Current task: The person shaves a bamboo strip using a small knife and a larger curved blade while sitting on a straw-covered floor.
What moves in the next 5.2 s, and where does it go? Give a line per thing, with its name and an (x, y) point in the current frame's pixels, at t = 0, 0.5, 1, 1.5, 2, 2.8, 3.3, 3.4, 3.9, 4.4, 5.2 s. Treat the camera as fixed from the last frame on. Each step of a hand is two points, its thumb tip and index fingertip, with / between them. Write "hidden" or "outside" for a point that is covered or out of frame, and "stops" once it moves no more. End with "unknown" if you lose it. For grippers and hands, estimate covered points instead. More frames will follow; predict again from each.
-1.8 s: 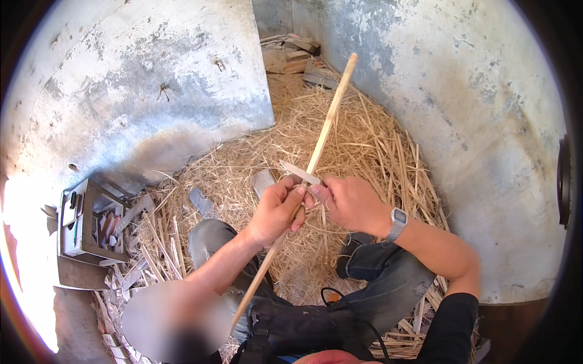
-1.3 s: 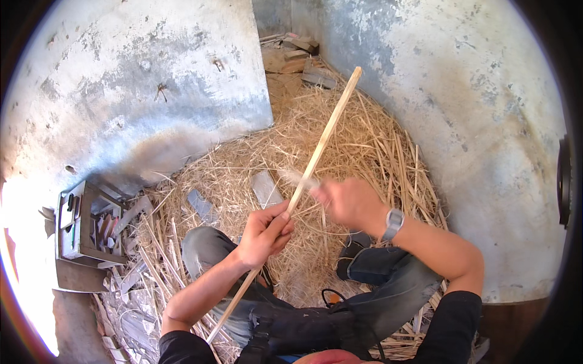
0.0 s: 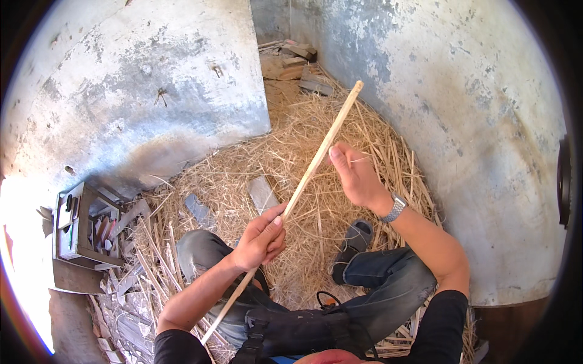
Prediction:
long pale bamboo strip: (292, 204) (278, 204) (298, 209) (300, 212) (304, 214) (294, 208) (292, 209) (295, 204) (300, 212) stops
small pink-handled knife: (339, 153) (307, 163) (386, 116) (405, 110) (392, 109) (342, 140) (333, 150) (347, 127) (393, 111) stops
left hand: (278, 218)/(291, 204) (268, 214)/(283, 198) (271, 230)/(286, 213) (279, 238)/(295, 216) (288, 248)/(298, 219) (286, 240)/(287, 211) (282, 241)/(285, 213) (284, 237)/(284, 209) (288, 244)/(292, 216) stops
right hand: (331, 151)/(330, 167) (311, 166)/(331, 177) (383, 118)/(388, 138) (406, 110)/(397, 119) (396, 112)/(397, 130) (349, 141)/(350, 153) (341, 147)/(345, 162) (349, 128)/(346, 143) (377, 112)/(379, 117) (377, 116)/(378, 123) (393, 115)/(393, 132)

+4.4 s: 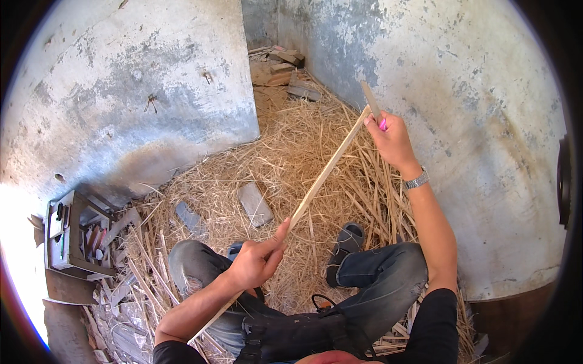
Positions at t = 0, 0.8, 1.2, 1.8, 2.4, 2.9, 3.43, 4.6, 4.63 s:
long pale bamboo strip: (295, 218) (296, 219) (284, 212) (281, 209) (270, 210) (262, 213) (269, 203) (254, 205) (256, 205)
small pink-handled knife: (379, 118) (380, 117) (307, 175) (299, 174) (293, 175) (300, 161) (299, 166) (294, 223) (295, 217)
left hand: (283, 249)/(286, 221) (284, 247)/(285, 218) (281, 238)/(279, 211) (277, 237)/(275, 209) (267, 234)/(270, 208) (252, 232)/(264, 210) (258, 228)/(270, 204) (257, 218)/(249, 191) (259, 220)/(254, 193)
right hand: (367, 120)/(368, 127) (383, 119)/(383, 136) (311, 174)/(319, 187) (304, 178)/(312, 190) (300, 178)/(301, 182) (307, 160)/(312, 171) (308, 164)/(318, 178) (289, 235)/(299, 228) (290, 224)/(301, 219)

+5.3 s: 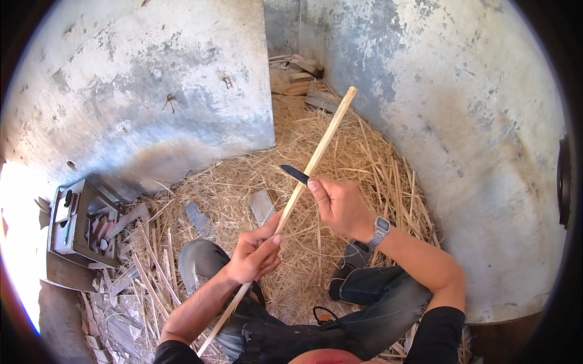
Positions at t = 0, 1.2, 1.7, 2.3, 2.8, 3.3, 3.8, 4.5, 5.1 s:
long pale bamboo strip: (286, 212) (269, 206) (261, 210) (294, 211) (281, 198) (292, 222) (298, 211) (301, 215) (310, 223)
small pink-handled knife: (309, 181) (310, 154) (283, 156) (333, 150) (299, 176) (323, 173) (347, 172) (344, 174) (386, 146)
left hand: (277, 240)/(287, 212) (254, 225)/(269, 208) (254, 217)/(264, 203) (282, 246)/(288, 219) (276, 234)/(278, 208) (281, 249)/(281, 227) (282, 241)/(292, 216) (291, 242)/(299, 217) (296, 258)/(307, 232)
right hand: (315, 180)/(318, 191) (312, 161)/(323, 171) (298, 161)/(306, 155) (318, 150)/(329, 167) (301, 190)/(308, 193) (323, 181)/(326, 189) (333, 172)/(334, 178) (324, 183)/(329, 187) (365, 146)/(365, 156)

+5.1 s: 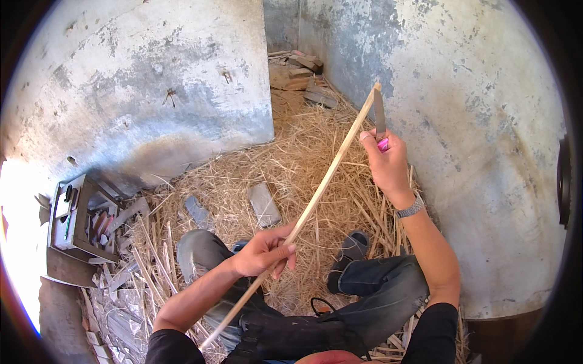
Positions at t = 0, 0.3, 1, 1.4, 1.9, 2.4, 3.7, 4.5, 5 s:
long pale bamboo strip: (307, 212) (311, 196) (298, 190) (321, 194) (322, 181) (291, 166) (299, 191) (291, 177) (285, 168)
small pink-handled knife: (382, 136) (356, 141) (315, 175) (355, 146) (363, 121) (292, 192) (340, 133) (306, 151) (297, 154)
left hand: (294, 246)/(304, 221) (288, 241)/(297, 214) (283, 230)/(293, 203) (292, 243)/(303, 219) (279, 245)/(289, 224) (272, 223)/(276, 204) (268, 227)/(286, 215) (264, 220)/(279, 205) (265, 215)/(275, 193)
right hand: (361, 136)/(361, 147) (360, 144)/(365, 160) (318, 180)/(325, 192) (334, 147)/(337, 159) (364, 127)/(362, 142) (301, 189)/(302, 193) (338, 138)/(338, 153) (309, 157)/(310, 163) (297, 163)/(302, 172)

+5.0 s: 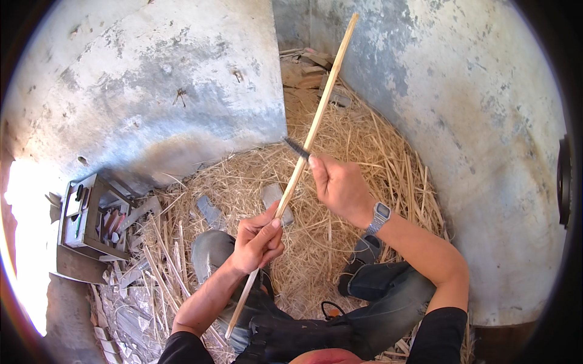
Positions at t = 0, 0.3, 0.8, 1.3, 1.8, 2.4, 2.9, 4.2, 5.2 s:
long pale bamboo strip: (297, 171) (295, 166) (306, 168) (326, 176) (304, 184) (291, 163) (311, 165) (320, 173) (291, 170)
small pink-handled knife: (309, 157) (301, 164) (288, 208) (367, 112) (334, 169) (361, 161) (350, 158) (347, 119) (300, 197)
left hand: (276, 220)/(286, 197) (272, 222)/(284, 198) (278, 227)/(291, 208) (286, 244)/(295, 219) (284, 237)/(291, 213) (274, 229)/(276, 202) (277, 236)/(282, 210) (289, 238)/(294, 213) (280, 224)/(283, 200)
right hand: (309, 167)/(314, 175) (311, 164)/(312, 169) (299, 204)/(305, 205) (369, 116)/(374, 132) (335, 173)/(343, 187) (402, 117)/(368, 170) (377, 120)/(357, 172) (342, 131)/(342, 143) (303, 198)/(305, 209)

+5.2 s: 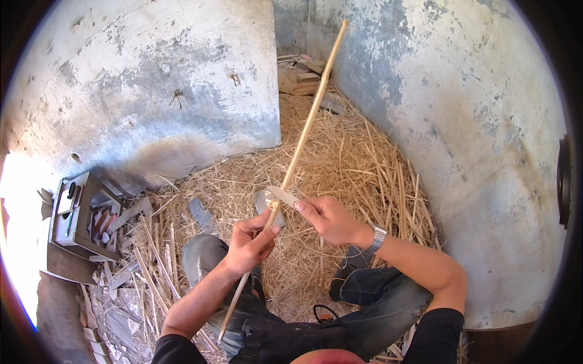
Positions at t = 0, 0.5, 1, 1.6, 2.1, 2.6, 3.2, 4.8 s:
long pale bamboo strip: (289, 175) (305, 175) (276, 177) (319, 196) (318, 194) (326, 197) (329, 206) (308, 188)
small pink-handled knife: (297, 202) (307, 194) (330, 169) (361, 154) (357, 155) (370, 158) (380, 138) (331, 172)
left hand: (277, 228)/(279, 204) (285, 234)/(284, 209) (258, 215)/(265, 199) (292, 256)/(258, 129) (396, 280)/(466, 129) (299, 245)/(291, 202) (290, 259)/(301, 235) (275, 240)/(289, 222)
right hand: (300, 203)/(301, 214) (291, 202)/(307, 210) (310, 184)/(313, 178) (345, 158)/(346, 165) (343, 154)/(342, 158) (351, 161)/(346, 165) (381, 143)/(379, 152) (338, 172)/(341, 184)

